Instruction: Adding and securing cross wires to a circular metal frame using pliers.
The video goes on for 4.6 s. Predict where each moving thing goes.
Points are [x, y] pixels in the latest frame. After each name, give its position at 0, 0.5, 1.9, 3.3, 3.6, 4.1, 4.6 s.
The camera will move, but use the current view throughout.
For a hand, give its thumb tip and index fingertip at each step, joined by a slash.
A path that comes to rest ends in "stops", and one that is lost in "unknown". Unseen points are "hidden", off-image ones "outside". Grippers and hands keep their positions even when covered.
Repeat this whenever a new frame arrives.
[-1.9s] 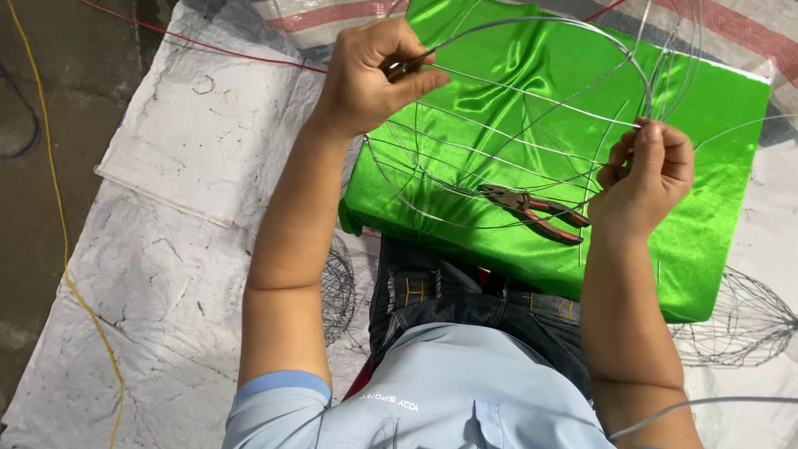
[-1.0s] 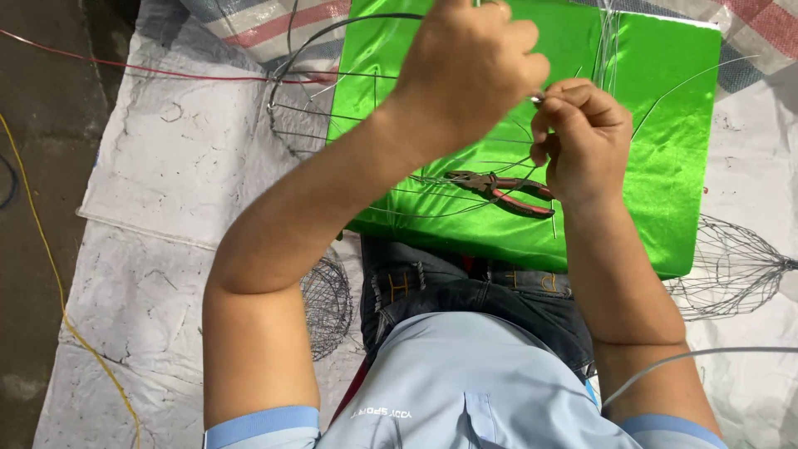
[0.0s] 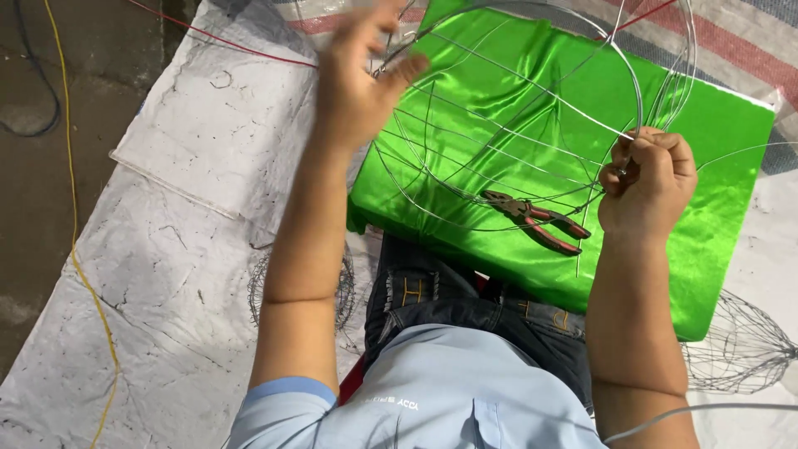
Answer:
circular metal wire frame with cross wires: [505, 115] [518, 117] [522, 119] [533, 108] [573, 81] [531, 92] [539, 89]
left hand: [427, 61]/[405, 2] [454, 35]/[453, 30] [447, 37]/[442, 41] [452, 22]/[447, 19] [448, 19]/[430, 8] [485, 29]/[464, 33] [464, 41]/outside
right hand: [641, 146]/[651, 151] [645, 142]/[653, 154] [658, 149]/[661, 169] [694, 147]/[708, 163] [768, 118]/[770, 132] [651, 116]/[652, 109] [644, 113]/[655, 106]

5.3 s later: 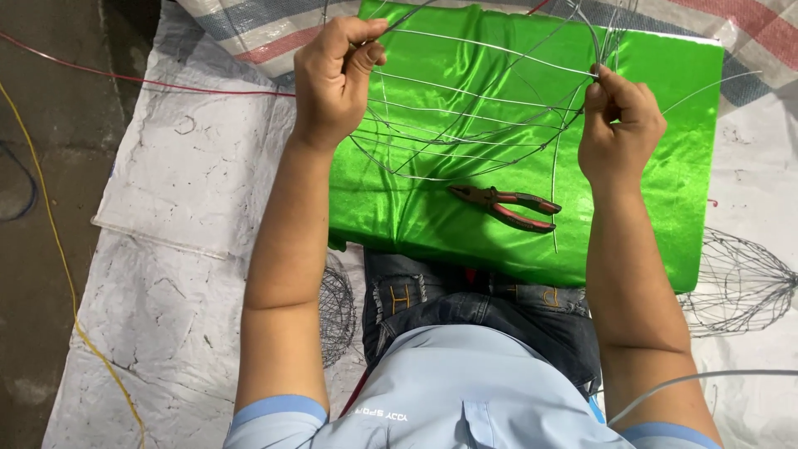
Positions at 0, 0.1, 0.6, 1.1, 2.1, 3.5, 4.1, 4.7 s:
left hand: [383, 39]/[383, 27] [382, 39]/[383, 28] [385, 35]/[384, 27] [384, 33]/[385, 29] [404, 41]/[395, 40] [368, 42]/[379, 38] [368, 58]/[376, 31] [391, 54]/[391, 40]
right hand: [593, 84]/[595, 69] [593, 82]/[586, 84] [605, 75]/[592, 74] [586, 83]/[582, 88] [591, 88]/[572, 79] [602, 87]/[595, 95] [605, 87]/[599, 93] [610, 80]/[607, 83]

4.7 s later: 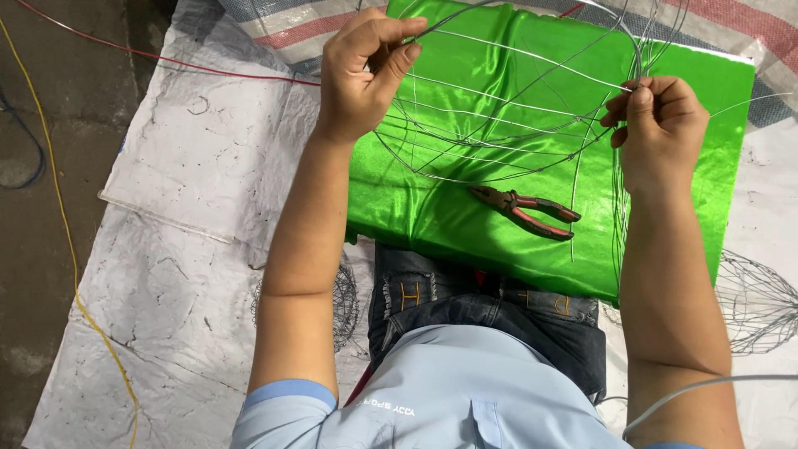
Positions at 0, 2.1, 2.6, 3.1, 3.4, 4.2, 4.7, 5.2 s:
circular metal wire frame with cross wires: [505, 87] [458, 52] [482, 53] [487, 55] [489, 58] [514, 64] [517, 65] [522, 59]
left hand: [422, 45]/[424, 30] [527, 29]/[516, 24] [471, 45]/outside [500, 101]/[483, 44] [514, 122]/[507, 100] [512, 167]/[491, 149] [507, 159]/[497, 150] [512, 164]/[498, 155]
right hand: [637, 86]/[634, 89] [569, 66]/[578, 42] [604, 40]/[605, 31] [607, 49]/[606, 31] [616, 55]/[615, 29] [657, 40]/[651, 31] [658, 47]/[650, 13] [665, 57]/[665, 25]

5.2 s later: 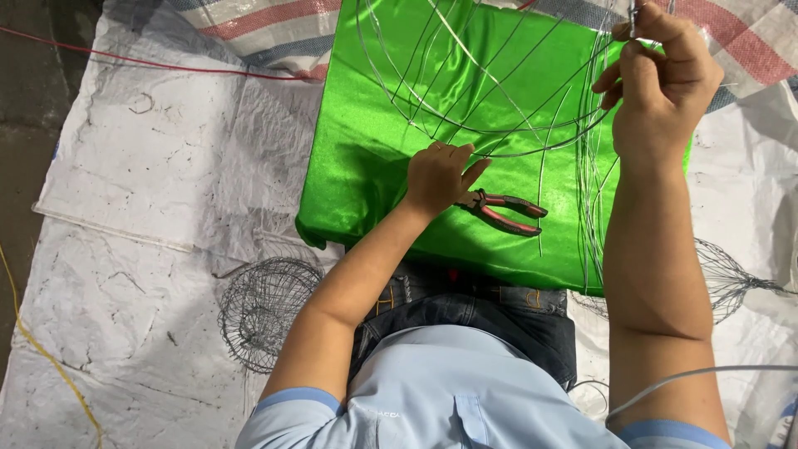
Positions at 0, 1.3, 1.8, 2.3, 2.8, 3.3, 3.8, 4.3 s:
circular metal wire frame with cross wires: [493, 50] [439, 32] [412, 55] [431, 72] [426, 46] [424, 67] [425, 88] [423, 133]
left hand: [484, 158]/[469, 148] outside outside outside outside [408, 24]/[400, 16] [424, 100]/[417, 81] [424, 113]/[408, 118]
right hand: [635, 50]/[636, 17] [531, 120]/[536, 108] [565, 79]/[553, 84] [601, 100]/[595, 118] [522, 92]/[523, 85] [485, 59]/[479, 39] outside [484, 87]/[487, 18]

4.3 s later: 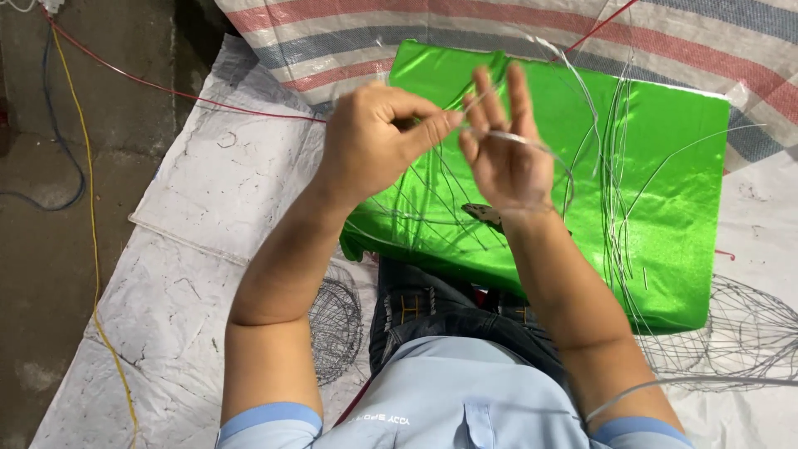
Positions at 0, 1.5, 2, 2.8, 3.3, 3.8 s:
circular metal wire frame with cross wires: [455, 137] [486, 179] [507, 173] [492, 170] [457, 163] [451, 154]
left hand: [456, 120]/[444, 127] [479, 160]/[459, 170] [483, 156]/[450, 155] [503, 173]/[465, 167] [496, 165]/[456, 155] [483, 172]/[442, 162]
right hand: [512, 117]/[514, 64] [571, 150]/[548, 161] [561, 153]/[613, 97] [565, 193]/[574, 202] [551, 187]/[548, 175] [566, 172]/[568, 167]

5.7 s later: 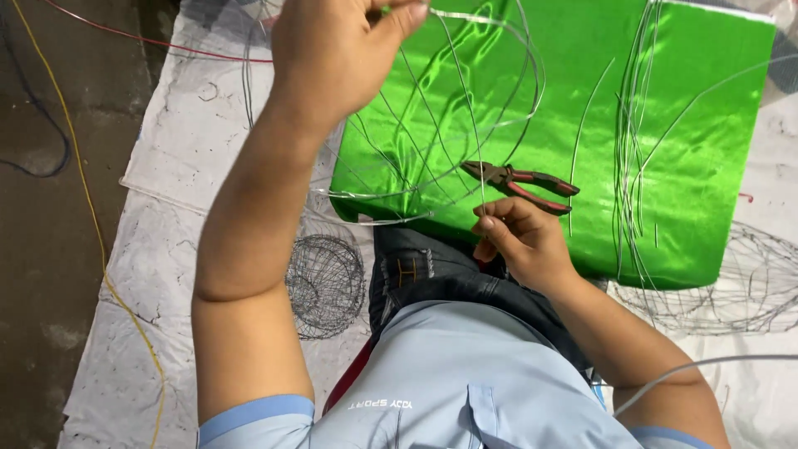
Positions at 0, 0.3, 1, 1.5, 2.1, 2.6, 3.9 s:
circular metal wire frame with cross wires: [399, 94] [423, 86] [489, 67] [477, 78] [479, 89] [491, 106] [481, 115]
right hand: [487, 222]/[482, 214] [520, 158]/[520, 150] [628, 47]/[632, 44] [623, 68]/[613, 58] [544, 208]/[541, 168] [621, 68]/[640, 51] [622, 115]/[647, 112]

